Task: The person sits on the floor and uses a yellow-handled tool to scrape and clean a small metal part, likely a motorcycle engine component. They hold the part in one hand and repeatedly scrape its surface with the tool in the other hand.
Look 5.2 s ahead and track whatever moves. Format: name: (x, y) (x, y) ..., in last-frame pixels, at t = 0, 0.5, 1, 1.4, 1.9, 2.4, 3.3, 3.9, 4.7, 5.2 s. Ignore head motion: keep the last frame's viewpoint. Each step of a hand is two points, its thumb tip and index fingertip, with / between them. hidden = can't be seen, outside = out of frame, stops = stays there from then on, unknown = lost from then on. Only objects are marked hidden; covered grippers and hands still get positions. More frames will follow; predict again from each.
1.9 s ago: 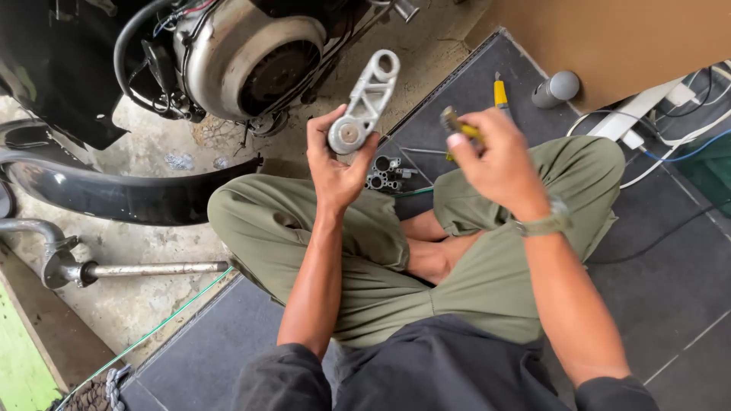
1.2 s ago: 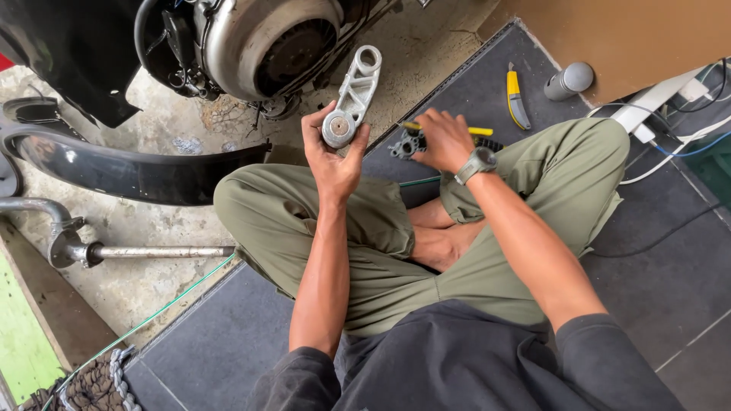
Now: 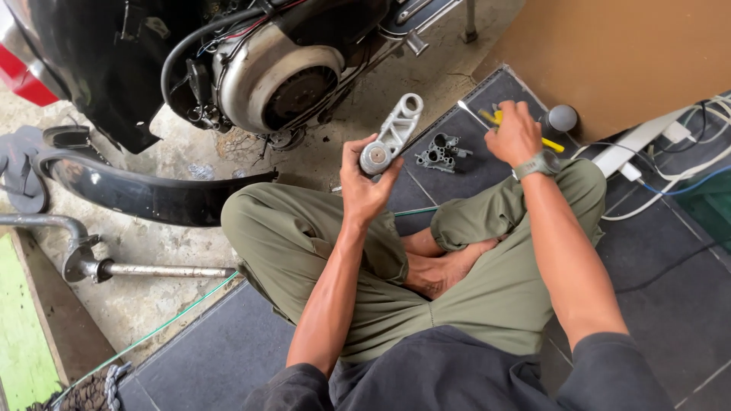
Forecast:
silver metal link arm with axle: (392, 135) (393, 132) (388, 129) (379, 130) (371, 132) (373, 136) (386, 151) (389, 147) (359, 139) (360, 138)
thin yellow wire brush: (522, 130) (426, 152) (398, 132) (379, 125) (354, 137) (376, 122) (434, 115) (465, 108) (410, 108) (404, 110)
left hand: (400, 160)/(372, 139) (401, 161)/(378, 141) (400, 155)/(372, 137) (392, 155)/(364, 138) (378, 157)/(355, 143) (387, 160)/(357, 145) (398, 172)/(370, 152) (398, 167)/(367, 149) (367, 152)/(358, 147) (355, 148)/(360, 157)
right hand: (494, 133)/(502, 108) (402, 163)/(398, 161) (385, 151)/(385, 154) (374, 144)/(376, 147) (353, 160)/(354, 162) (371, 139)/(370, 138) (413, 124)/(410, 126) (455, 109)/(449, 103) (404, 115)/(401, 116) (392, 123)/(392, 121)

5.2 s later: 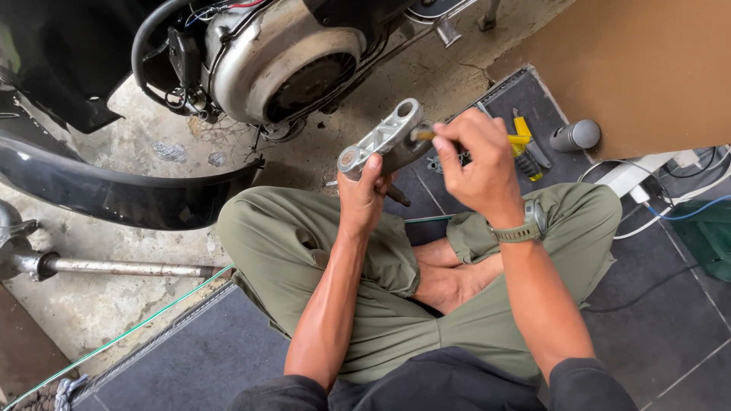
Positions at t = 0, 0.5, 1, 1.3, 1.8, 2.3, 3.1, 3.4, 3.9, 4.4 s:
silver metal link arm with axle: (382, 142) (390, 139) (389, 138) (386, 139) (374, 129) (390, 132) (396, 134) (402, 134) (386, 137) (381, 138)
thin yellow wire brush: (471, 137) (461, 141) (472, 127) (502, 117) (444, 189) (437, 184) (451, 189) (451, 189) hidden hidden
yellow and grey utility knife: (529, 138) (529, 138) (529, 138) (529, 138) (529, 138) (529, 138) (521, 132) (544, 108) (436, 150) (435, 144)
left hand: (376, 154)/(378, 163) (369, 147)/(383, 163) (365, 147)/(376, 162) (358, 146)/(372, 163) (360, 140)/(364, 155) (371, 142)/(377, 152) (375, 142)/(374, 149) (381, 144)/(390, 144) (380, 146)/(380, 154) (379, 144)/(381, 153)
right hand: (434, 138)/(434, 135) (421, 141)/(420, 140) (437, 119)/(437, 121) (469, 103)/(468, 100) (421, 190)/(419, 188) (420, 197)/(425, 191) (512, 132)/(525, 123) (538, 113)/(548, 108) (422, 146)/(426, 137) (424, 138)/(427, 137)

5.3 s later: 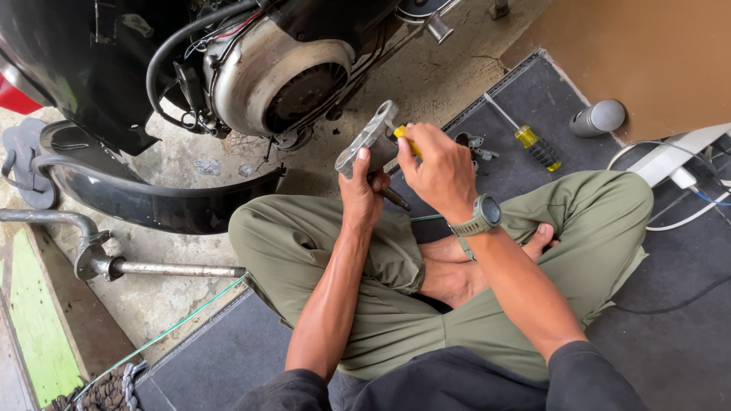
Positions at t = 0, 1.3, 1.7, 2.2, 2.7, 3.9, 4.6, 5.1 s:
silver metal link arm with axle: (369, 142) (375, 142) (372, 141) (373, 140) (377, 141) (377, 140) (384, 138) (384, 138)
yellow and grey utility knife: (411, 143) (435, 124) (425, 129) (425, 125) (445, 118) (439, 123) (431, 122) (429, 121)
right hand: (399, 141)/(406, 138) (418, 128)/(419, 129) (407, 137)/(412, 135) (408, 134)/(412, 133) (429, 122)/(433, 120) (425, 123)/(431, 118) (415, 123)/(423, 123) (416, 121)/(421, 127)

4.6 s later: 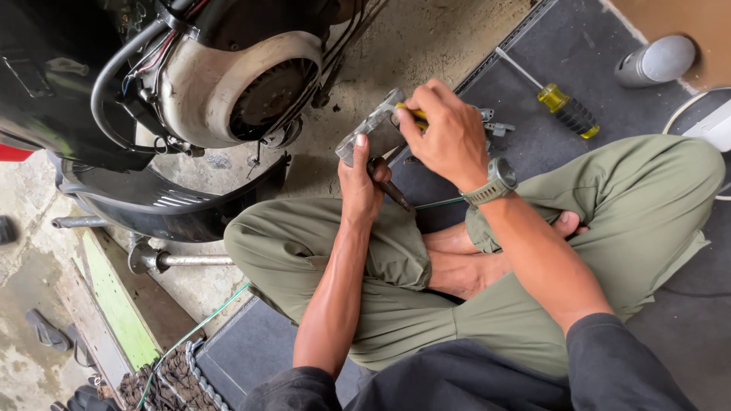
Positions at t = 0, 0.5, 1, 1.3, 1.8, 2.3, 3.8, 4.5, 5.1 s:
silver metal link arm with axle: (372, 129) (373, 128) (374, 125) (374, 126) (373, 126) (369, 127) (354, 137) (350, 138) (381, 143)
thin yellow wire brush: hidden hidden hidden hidden hidden hidden (437, 159) (443, 134) (439, 121)
yellow and grey utility knife: (416, 114) (412, 114) (410, 115) (415, 110) (413, 116) (405, 122) (523, 120) stops
left hand: (364, 136)/(368, 143) (366, 136)/(370, 141) (368, 132)/(375, 137) (369, 133)/(374, 138) (365, 134)/(371, 139) (357, 137)/(370, 148) (330, 148)/(344, 149) (322, 147)/(337, 154) (365, 142)/(375, 150)
right hand: (400, 113)/(411, 111) (399, 112)/(408, 118) (396, 114)/(406, 117) (402, 106)/(412, 110) (400, 112)/(407, 116) (388, 115)/(405, 122) (433, 164)/(436, 156) (438, 140)/(440, 132) (416, 116)/(424, 117)

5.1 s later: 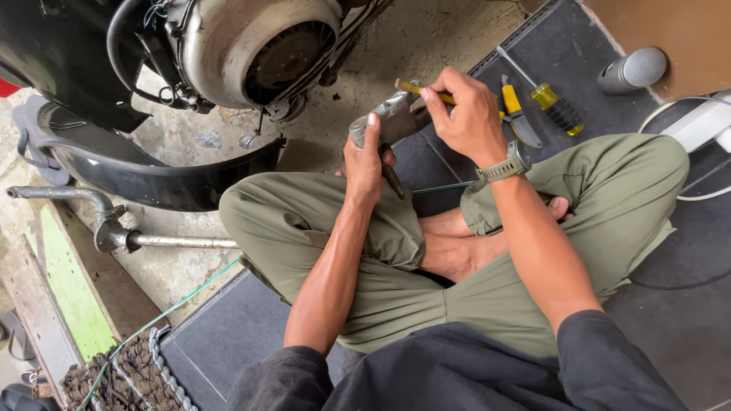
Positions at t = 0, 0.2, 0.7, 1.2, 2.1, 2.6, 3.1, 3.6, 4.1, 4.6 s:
thin yellow wire brush: (448, 99) (438, 112) (452, 106) (444, 118) (448, 115) (445, 104) (448, 118) stops
left hand: (374, 115)/(381, 128) (372, 115)/(379, 126) (364, 112)/(372, 121) (358, 115)/(374, 125) (352, 114)/(379, 126) stops
right hand: (426, 92)/(433, 95) (411, 109)/(417, 111) (425, 97)/(431, 103) (410, 111)/(425, 121) (406, 112)/(426, 125) (427, 97)/(443, 104) (413, 114)/(427, 119) (416, 105)/(432, 114) stops

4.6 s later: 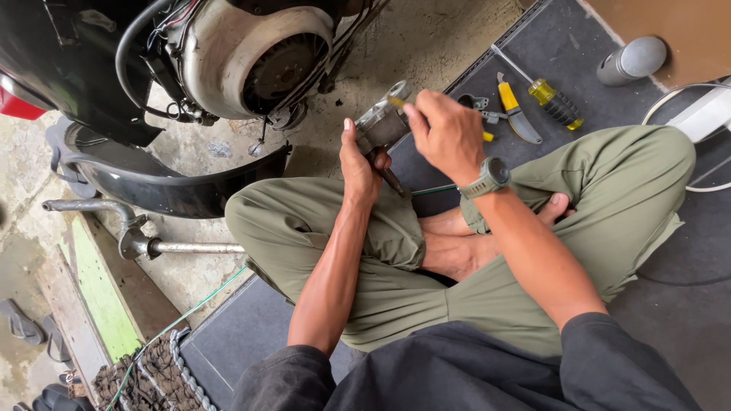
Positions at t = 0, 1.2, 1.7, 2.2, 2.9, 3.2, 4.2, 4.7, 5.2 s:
silver metal link arm with axle: (383, 120) (380, 118) (382, 119) (378, 116) (373, 115) (370, 112) (373, 114) (373, 115) (388, 123)
thin yellow wire brush: (440, 119) (426, 133) (436, 119) (416, 132) (402, 137) (400, 137) (403, 130) (405, 135) (414, 123)
left hand: (343, 117)/(378, 134) (342, 116)/(380, 133) (345, 117)/(375, 131) (346, 119)/(378, 130) (337, 120)/(374, 130) (334, 119)/(372, 129) (339, 117)/(377, 126) (339, 119)/(378, 129) (359, 120)/(379, 131)
right hand: (404, 108)/(424, 120) (395, 123)/(414, 132) (408, 105)/(425, 116) (398, 122)/(413, 129) (390, 127)/(405, 138) (388, 130)/(402, 138) (388, 120)/(403, 132) (393, 123)/(407, 139) (407, 114)/(418, 129)

